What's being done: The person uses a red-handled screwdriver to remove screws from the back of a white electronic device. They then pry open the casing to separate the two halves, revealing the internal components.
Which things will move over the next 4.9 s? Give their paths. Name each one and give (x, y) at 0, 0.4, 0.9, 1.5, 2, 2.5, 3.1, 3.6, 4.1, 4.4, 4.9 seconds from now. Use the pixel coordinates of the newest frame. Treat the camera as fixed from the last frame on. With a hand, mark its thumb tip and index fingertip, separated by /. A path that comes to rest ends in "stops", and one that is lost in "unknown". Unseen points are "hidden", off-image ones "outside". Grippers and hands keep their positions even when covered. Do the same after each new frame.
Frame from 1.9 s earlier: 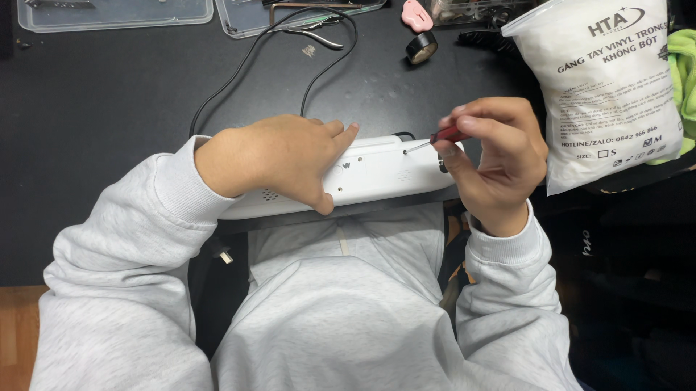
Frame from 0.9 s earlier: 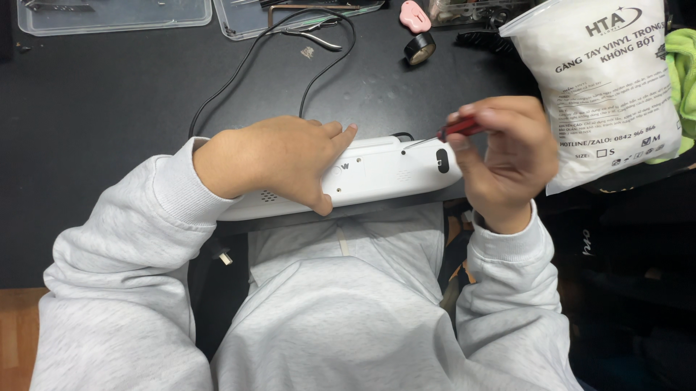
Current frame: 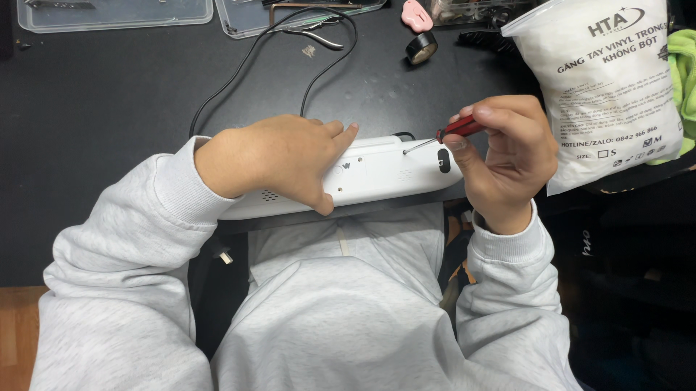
red-handled screwdriver: (451, 130) (451, 130) (452, 128) (449, 129) (448, 136) (449, 133) (449, 137) (452, 134) (482, 135) (492, 126) (499, 122)
left hand: (329, 206)/(357, 127) (329, 207)/(356, 127) (329, 207)/(356, 127) (329, 207)/(357, 128) (329, 206)/(357, 127) (329, 206)/(356, 127) (329, 206)/(357, 127) (329, 207)/(357, 126) (330, 207)/(357, 127) (329, 206)/(356, 126) (312, 208)/(337, 136)
right hand: (452, 129)/(481, 113) (452, 129)/(482, 113) (450, 128)/(481, 108) (448, 129)/(477, 110) (445, 137)/(464, 120) (451, 139)/(470, 110) (444, 140)/(469, 124) (471, 143)/(474, 111) (506, 133)/(526, 112) (515, 124)/(541, 94) (513, 109)/(545, 83)

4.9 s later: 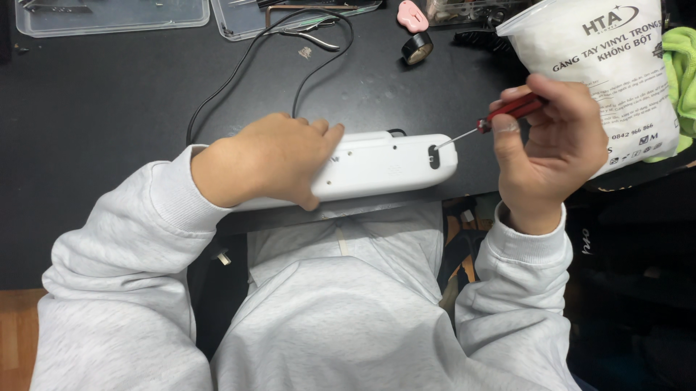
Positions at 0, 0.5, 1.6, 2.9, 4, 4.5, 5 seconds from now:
white electronic device with cord: (314, 173) (296, 129) (352, 108) (402, 78) (353, 74) (366, 74) (364, 75)
red-handled screwdriver: (493, 121) (489, 106) hidden hidden hidden (414, 84) (413, 87)
left hand: (310, 208)/(334, 136) (293, 170)/(307, 106) (316, 148)/(355, 71) (308, 36)/(352, 43) (277, 24)/(298, 20) unknown
right hand: (506, 108)/(538, 81) (483, 107)/(467, 85) (471, 154)/(508, 68) (397, 132)/(411, 54) (362, 127)/(364, 22) (380, 131)/(384, 30) (378, 133)/(381, 33)

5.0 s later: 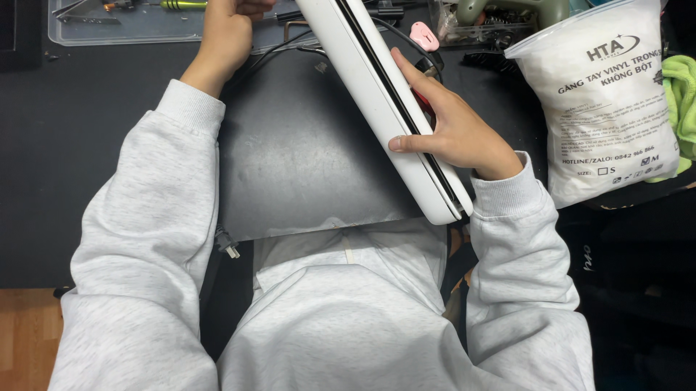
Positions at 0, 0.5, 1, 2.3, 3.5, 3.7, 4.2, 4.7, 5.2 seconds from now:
white electronic device with cord: (377, 89) (378, 87) (415, 81) (397, 89) (363, 113) (354, 121) (329, 128) (328, 143) (313, 144)
red-handled screwdriver: (424, 102) (426, 103) hidden (431, 148) (446, 163) (438, 165) (427, 159) (534, 127) (529, 135)
left hand: (245, 24)/outside (258, 1)/(277, 3) (394, 121)/(380, 15) (331, 140)/(412, 35) (349, 166)/(388, 58) (356, 173)/(380, 62) (366, 172)/(378, 66) (371, 179)/(380, 92) (366, 180)/(373, 101)
right hand: (389, 144)/(395, 50) (392, 145)/(393, 52) (418, 114)/(392, 64) (471, 134)/(450, 94) (489, 109)/(458, 96) (480, 111)/(450, 102) (441, 129)/(434, 99) (535, 116)/(546, 70) (542, 139)/(583, 140)

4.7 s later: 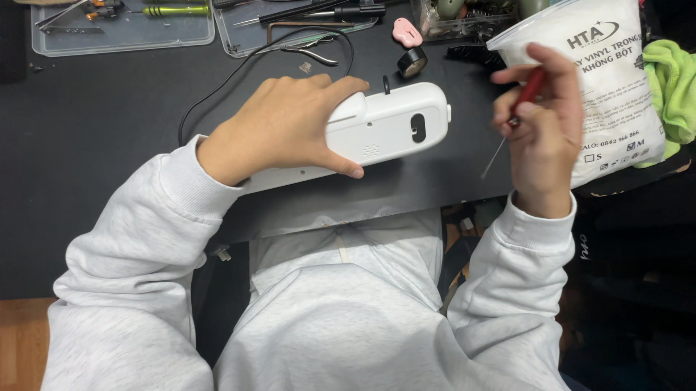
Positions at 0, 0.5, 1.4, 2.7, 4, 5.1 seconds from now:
white electronic device with cord: (313, 142) (300, 144) (294, 140) stops
red-handled screwdriver: (517, 117) (507, 125) (452, 134) (436, 138) (432, 137) (439, 134)
left hand: (358, 176)/(363, 89) (354, 177)/(358, 99) (350, 169)/(343, 101) stops
right hand: (517, 106)/(525, 60) (521, 129)/(560, 128) (443, 136)/(483, 133) (424, 150)/(438, 147) (426, 146)/(442, 134) (454, 136)/(462, 121)

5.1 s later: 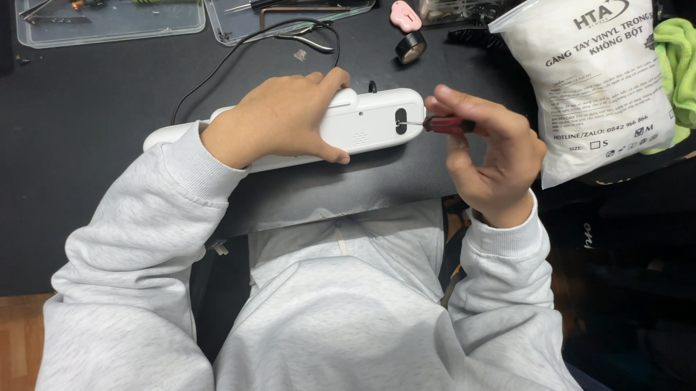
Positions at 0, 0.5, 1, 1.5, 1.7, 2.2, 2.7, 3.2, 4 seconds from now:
white electronic device with cord: (287, 134) (288, 134) (288, 134) (287, 134) (287, 134) (287, 134) (287, 134) (286, 134) (287, 148)
left hand: (343, 163)/(341, 91) (344, 163)/(340, 92) (344, 162)/(341, 92) (345, 163)/(340, 92) (345, 163)/(341, 92) (345, 163)/(341, 92) (344, 162)/(340, 92) (345, 161)/(338, 93) (345, 177)/(338, 122)
right hand: (452, 126)/(461, 110) (433, 132)/(443, 135) (428, 142)/(437, 135) (442, 129)/(445, 121) (427, 134)/(440, 133) (440, 132)/(440, 123) (448, 124)/(444, 119) (440, 126)/(444, 124) (435, 133)/(462, 107)

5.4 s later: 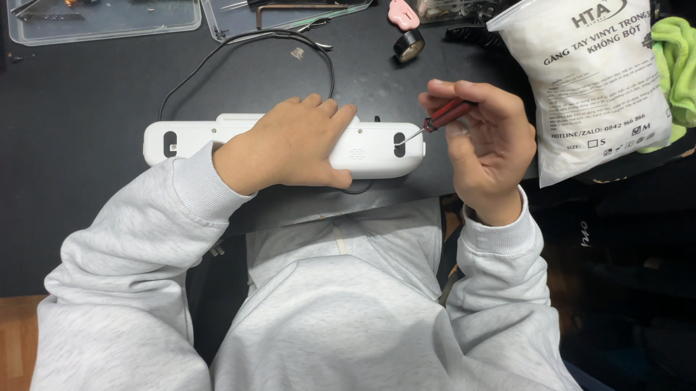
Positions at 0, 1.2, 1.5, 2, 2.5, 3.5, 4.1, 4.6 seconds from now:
red-handled screwdriver: (437, 121) (431, 130) (436, 120) (441, 105) (447, 95) (436, 125) stops
right hand: (453, 119)/(462, 89) (424, 133)/(448, 114) (444, 119)/(462, 91) (446, 103)/(471, 73) (457, 89)/(486, 52) (451, 128)/(465, 112) (452, 124)/(469, 104) (450, 127)/(460, 103)

